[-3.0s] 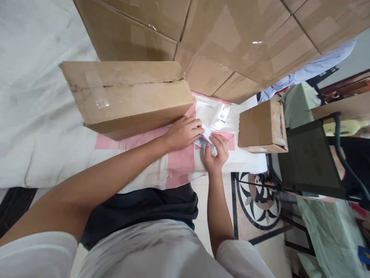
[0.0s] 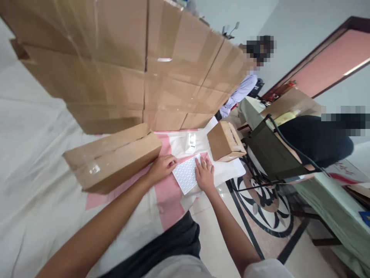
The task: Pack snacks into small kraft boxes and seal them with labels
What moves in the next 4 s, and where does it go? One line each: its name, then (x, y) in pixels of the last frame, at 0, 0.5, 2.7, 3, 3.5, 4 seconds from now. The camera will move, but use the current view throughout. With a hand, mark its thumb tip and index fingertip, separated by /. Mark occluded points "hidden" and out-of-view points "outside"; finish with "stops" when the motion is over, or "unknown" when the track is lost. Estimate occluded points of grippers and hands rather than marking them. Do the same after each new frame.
long taped kraft box: (114, 158) (114, 158) (124, 139) (124, 142) (129, 143) (128, 142)
right hand: (197, 168)/(196, 159) (197, 169)/(196, 160) (151, 160)/(150, 160) (150, 159)/(151, 158) (150, 167)/(154, 166) (149, 162)/(152, 162)

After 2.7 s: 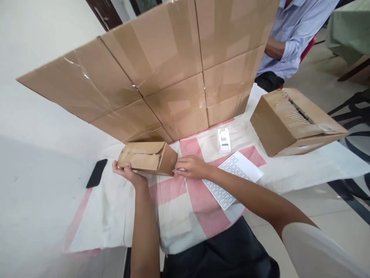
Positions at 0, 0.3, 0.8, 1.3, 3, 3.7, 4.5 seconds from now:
long taped kraft box: (147, 158) (151, 160) (155, 160) (155, 159) (123, 147) (355, 198) hidden
small kraft box with label: (292, 122) (292, 122) (292, 122) (292, 122) (292, 122) (292, 122) (248, 107)
right hand: (175, 171)/(177, 170) (176, 169)/(179, 168) (177, 178)/(183, 175) (177, 172)/(182, 170) (161, 173)/(160, 137) (346, 245)/outside (239, 102)/(254, 87)

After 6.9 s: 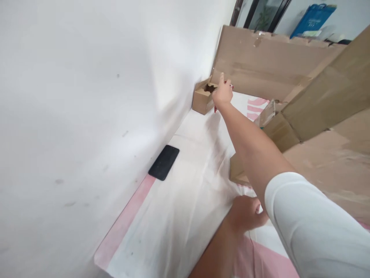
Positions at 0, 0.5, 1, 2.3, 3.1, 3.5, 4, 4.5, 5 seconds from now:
long kraft box with flaps: (204, 97) (207, 95) (201, 108) (222, 211) outside outside outside outside outside
red snack bag: (216, 107) (221, 108) hidden (262, 277) outside outside hidden hidden hidden
right hand: (217, 93)/(223, 77) (207, 104)/(210, 97) (203, 123)/(203, 123) (265, 263)/(258, 227) outside outside unknown

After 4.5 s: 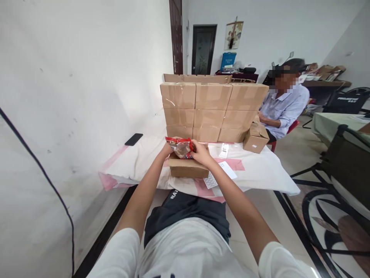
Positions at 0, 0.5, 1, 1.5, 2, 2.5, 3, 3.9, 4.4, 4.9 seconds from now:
red snack bag: (181, 148) (182, 154) (183, 157) (187, 156) (191, 155) hidden hidden hidden hidden hidden
right hand: (191, 153)/(186, 145) (187, 160)/(182, 147) (187, 160)/(187, 159) unknown

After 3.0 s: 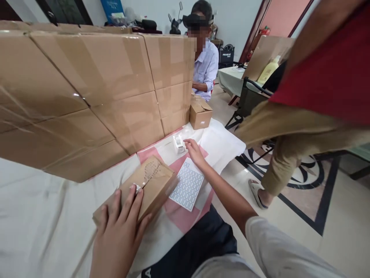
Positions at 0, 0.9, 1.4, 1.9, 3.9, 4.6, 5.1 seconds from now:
long kraft box with flaps: (142, 193) (144, 197) (146, 198) (148, 199) (144, 196) (144, 196) (131, 195)
right hand: (184, 145)/(182, 144) (176, 140)/(178, 144) (176, 147)/(178, 147) (178, 147)/(178, 146) (173, 145)/(175, 145) (175, 141)/(178, 146) (176, 142)/(179, 146)

